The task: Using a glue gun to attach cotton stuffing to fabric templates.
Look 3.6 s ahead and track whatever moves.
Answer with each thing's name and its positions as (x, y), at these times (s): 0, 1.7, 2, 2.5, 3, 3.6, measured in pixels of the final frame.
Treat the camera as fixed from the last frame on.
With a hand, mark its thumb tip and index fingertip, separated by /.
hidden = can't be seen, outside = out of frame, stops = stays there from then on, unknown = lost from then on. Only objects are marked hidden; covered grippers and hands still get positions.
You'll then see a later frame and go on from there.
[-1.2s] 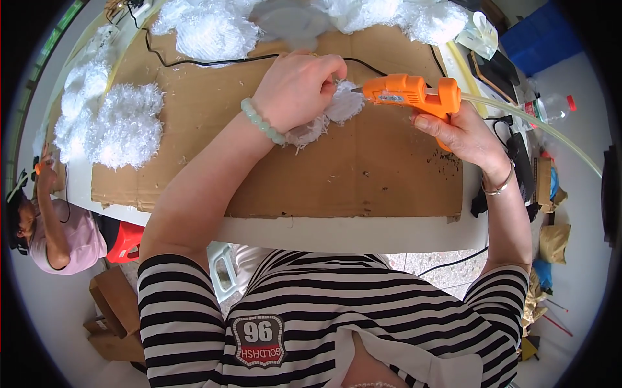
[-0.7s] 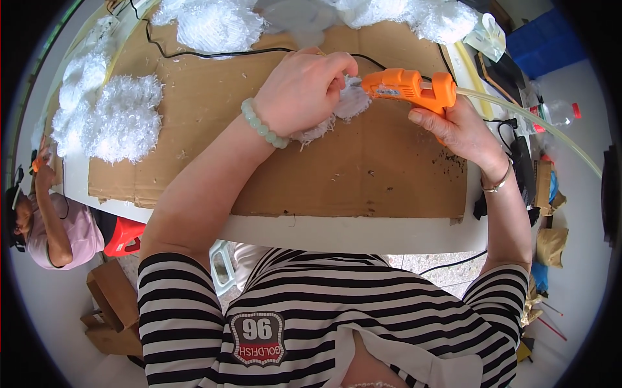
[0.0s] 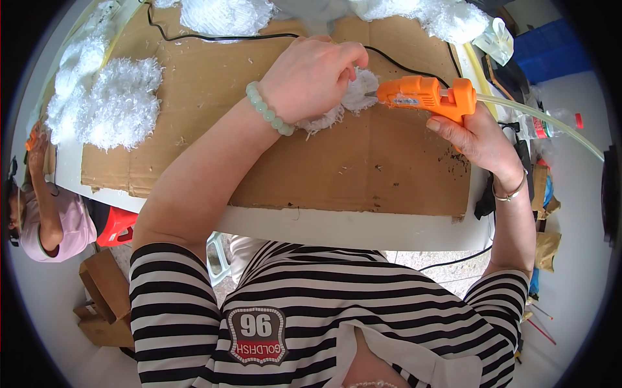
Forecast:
orange hot glue gun: (432, 99) (462, 105) (492, 98) (449, 42) (434, 41) (437, 44)
fluffy white fabric piece: (342, 99) (340, 93) (344, 90) (357, 87) (339, 77) (332, 77)
left hand: (340, 69)/(356, 66) (337, 63)/(352, 60) (337, 67)/(352, 59) (343, 105)/(345, 100) (321, 80)/(326, 75) (355, 84)/(362, 76)
right hand: (430, 123)/(433, 106) (457, 128)/(455, 119) (486, 115)/(470, 116) (442, 38)/(420, 44) (429, 39)/(406, 46) (431, 40)/(409, 48)

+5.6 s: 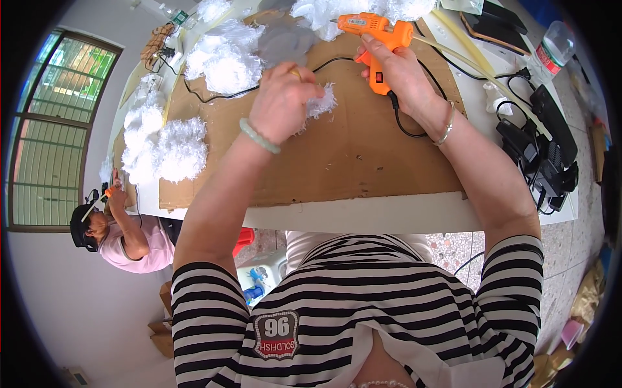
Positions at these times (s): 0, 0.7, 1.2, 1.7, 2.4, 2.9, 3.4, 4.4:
fluffy white fabric piece: (317, 101) (311, 108) (304, 110) (299, 116) (287, 112) (168, 130) (133, 201) (264, 144)
left hand: (297, 92)/(319, 91) (314, 99)/(300, 75) (313, 88)/(306, 78) (312, 81)/(304, 90) (275, 110)/(288, 87) (153, 121)/(154, 113) (113, 208)/(111, 164) (250, 168)/(246, 133)

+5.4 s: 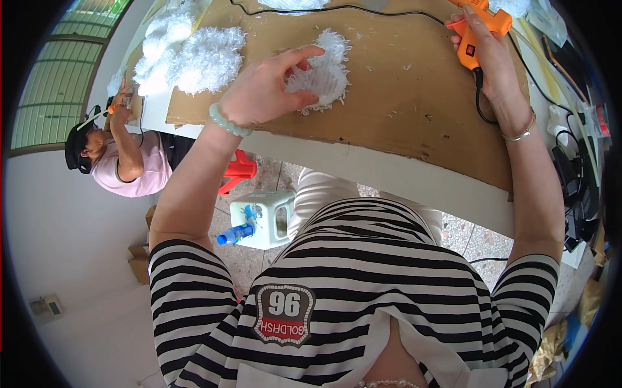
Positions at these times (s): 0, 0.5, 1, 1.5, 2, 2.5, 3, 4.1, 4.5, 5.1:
orange hot glue gun: (479, 18) (480, 19) (463, 18) (462, 19) (462, 17) (459, 16) (455, 16) stops
fluffy white fabric piece: (323, 72) (326, 71) (322, 72) (325, 70) (325, 71) (318, 72) (325, 70) (322, 76) (323, 71) (300, 63)
left hand: (312, 95)/(321, 53) (305, 92)/(310, 83) (309, 78)/(310, 65) (314, 82)/(314, 59) (315, 86)/(312, 60) (293, 66)/(301, 50) (313, 81)/(301, 51) (333, 59)/(321, 40) (327, 42)/(321, 31) (297, 34)/outside
right hand: (469, 7)/(461, 7) (468, 7)/(462, 9) (445, 17)/(431, 26) (450, 18)/(437, 26) (449, 17)/(435, 28) (447, 19)/(434, 27) (446, 18)/(431, 26) (438, 20)/(427, 26) (439, 18)/(428, 28) (443, 20)/(433, 30)

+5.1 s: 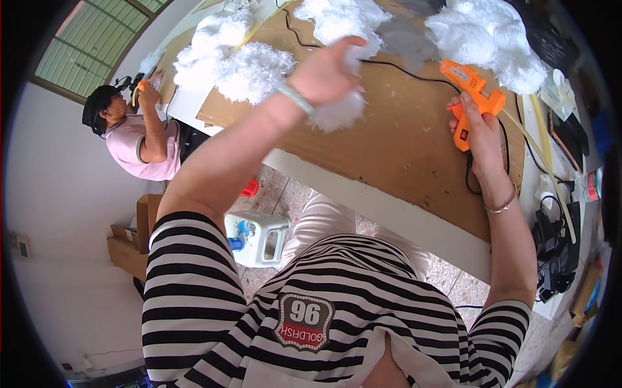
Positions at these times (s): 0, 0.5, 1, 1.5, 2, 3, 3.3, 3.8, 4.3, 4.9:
fluffy white fabric piece: (340, 105) (220, 57) (183, 61) hidden hidden hidden hidden hidden hidden hidden
fluffy white fabric piece: hidden hidden hidden (355, 23) (355, 23) (362, 7) (402, 112) (391, 149) (403, 152) (396, 140)
left hand: (344, 78)/(359, 44) (218, 35)/(227, 13) (215, 19)/(224, 23) (337, 24)/(349, 48) (341, 28)/(341, 30) outside (401, 53)/(407, 49) (381, 130)/(389, 114) (411, 149)/(415, 144) (368, 115)/(372, 101)

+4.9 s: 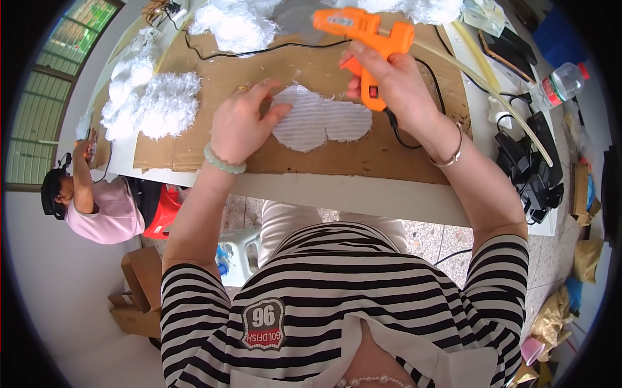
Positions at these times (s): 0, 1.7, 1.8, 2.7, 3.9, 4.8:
orange hot glue gun: (367, 35) hidden hidden (396, 36) (398, 43) (395, 35)
clear plastic template sheet: hidden (300, 11) (302, 10) (306, 14) (302, 117) (300, 116)
left hand: (280, 103)/(279, 88) outside outside (288, 5)/(280, 4) (280, 129)/(300, 120) (277, 139)/(294, 132)

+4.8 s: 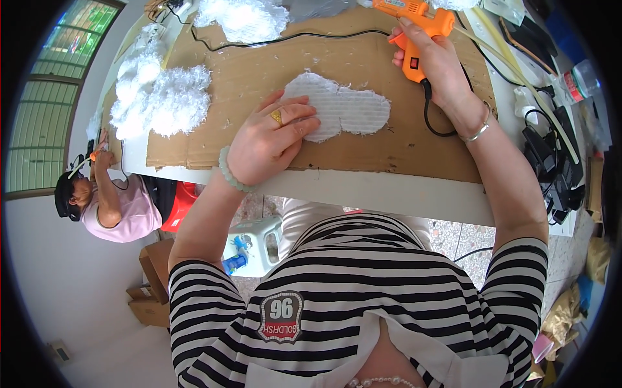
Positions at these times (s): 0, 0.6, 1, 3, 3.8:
orange hot glue gun: (416, 19) (406, 27) (307, 19) (233, 44) (236, 32)
left hand: (296, 132)/(314, 124) (298, 120)/(304, 115) (328, 102)/(331, 70) (251, 75)/(266, 58) (253, 71)/(267, 54)
right hand: (405, 21)/(394, 32) (373, 27)/(364, 22) (298, 66)/(295, 49) (547, 350)/(547, 342) (545, 319)/(544, 309)

